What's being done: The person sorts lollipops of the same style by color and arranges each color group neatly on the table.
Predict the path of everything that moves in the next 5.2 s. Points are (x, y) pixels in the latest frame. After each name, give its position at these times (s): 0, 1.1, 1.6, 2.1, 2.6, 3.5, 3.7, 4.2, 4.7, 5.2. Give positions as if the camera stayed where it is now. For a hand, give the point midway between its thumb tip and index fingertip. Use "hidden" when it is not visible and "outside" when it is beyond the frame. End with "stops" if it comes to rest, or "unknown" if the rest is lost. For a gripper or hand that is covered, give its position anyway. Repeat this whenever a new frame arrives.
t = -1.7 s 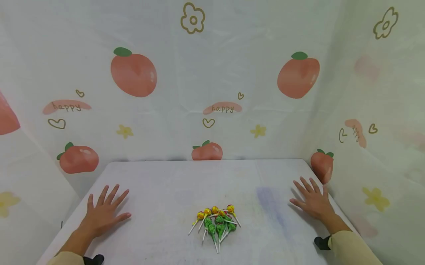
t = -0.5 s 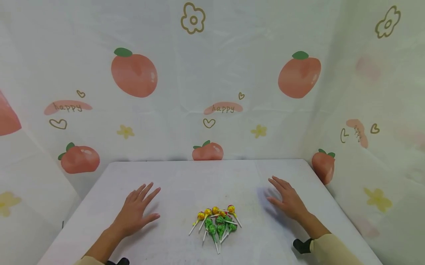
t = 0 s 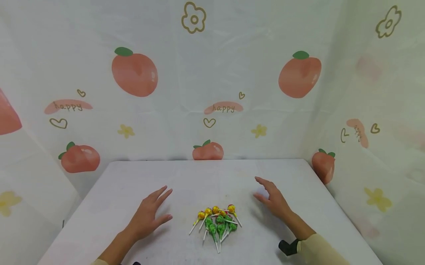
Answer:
yellow lollipop: (201, 216) (201, 216) (201, 216) (201, 216) (201, 216) (198, 202) (196, 193) (199, 181) stops
left hand: (169, 205) (196, 206) (202, 210) (202, 213) (201, 214) (198, 201) (196, 192) (197, 181) stops
right hand: (254, 188) (222, 197) (213, 205) (211, 210) stops

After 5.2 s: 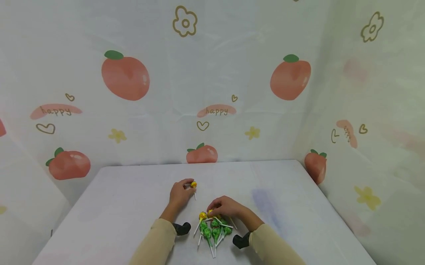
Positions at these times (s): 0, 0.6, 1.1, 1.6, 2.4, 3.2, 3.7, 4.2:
yellow lollipop: (211, 213) (211, 213) (212, 214) (211, 203) (208, 182) (200, 185) stops
right hand: (206, 215) (207, 216) (207, 214) (206, 203) (203, 181) (198, 184) stops

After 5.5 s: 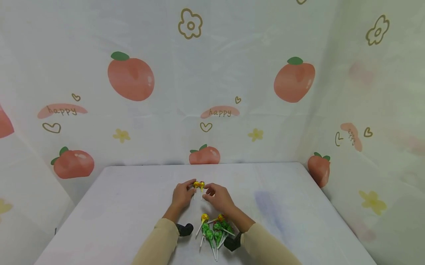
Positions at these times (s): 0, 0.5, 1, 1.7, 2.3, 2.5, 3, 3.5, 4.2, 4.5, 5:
yellow lollipop: (204, 219) (204, 219) (203, 217) (205, 215) (208, 196) (211, 191) (212, 185) (210, 184) stops
right hand: (201, 193) (199, 209) (198, 220) (201, 219) (204, 198) (206, 192) (208, 186) (207, 184) stops

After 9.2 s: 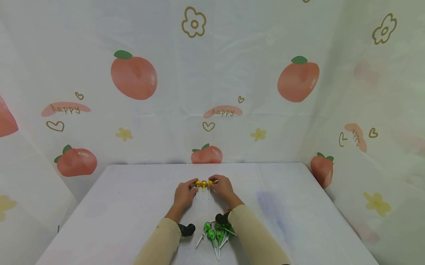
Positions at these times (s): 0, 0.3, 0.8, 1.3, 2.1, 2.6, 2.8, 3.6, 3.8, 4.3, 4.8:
yellow lollipop: (230, 213) (230, 213) (230, 213) (230, 213) (230, 213) (230, 213) (231, 215) (230, 196) (228, 189) (221, 185) (218, 184)
right hand: (206, 184) (207, 184) (207, 184) (208, 180) (215, 194) (222, 213) (224, 217) (226, 198) (224, 190) (218, 185) (214, 185)

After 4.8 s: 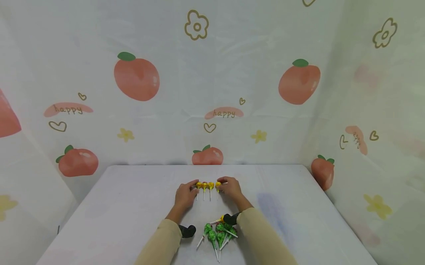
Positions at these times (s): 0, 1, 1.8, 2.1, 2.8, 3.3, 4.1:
green lollipop: (228, 227) (228, 227) (228, 227) (228, 227) (228, 227) (228, 227) (239, 242)
right hand: (215, 186) (214, 186) (214, 185) (217, 185) (220, 200) (220, 217) (221, 223)

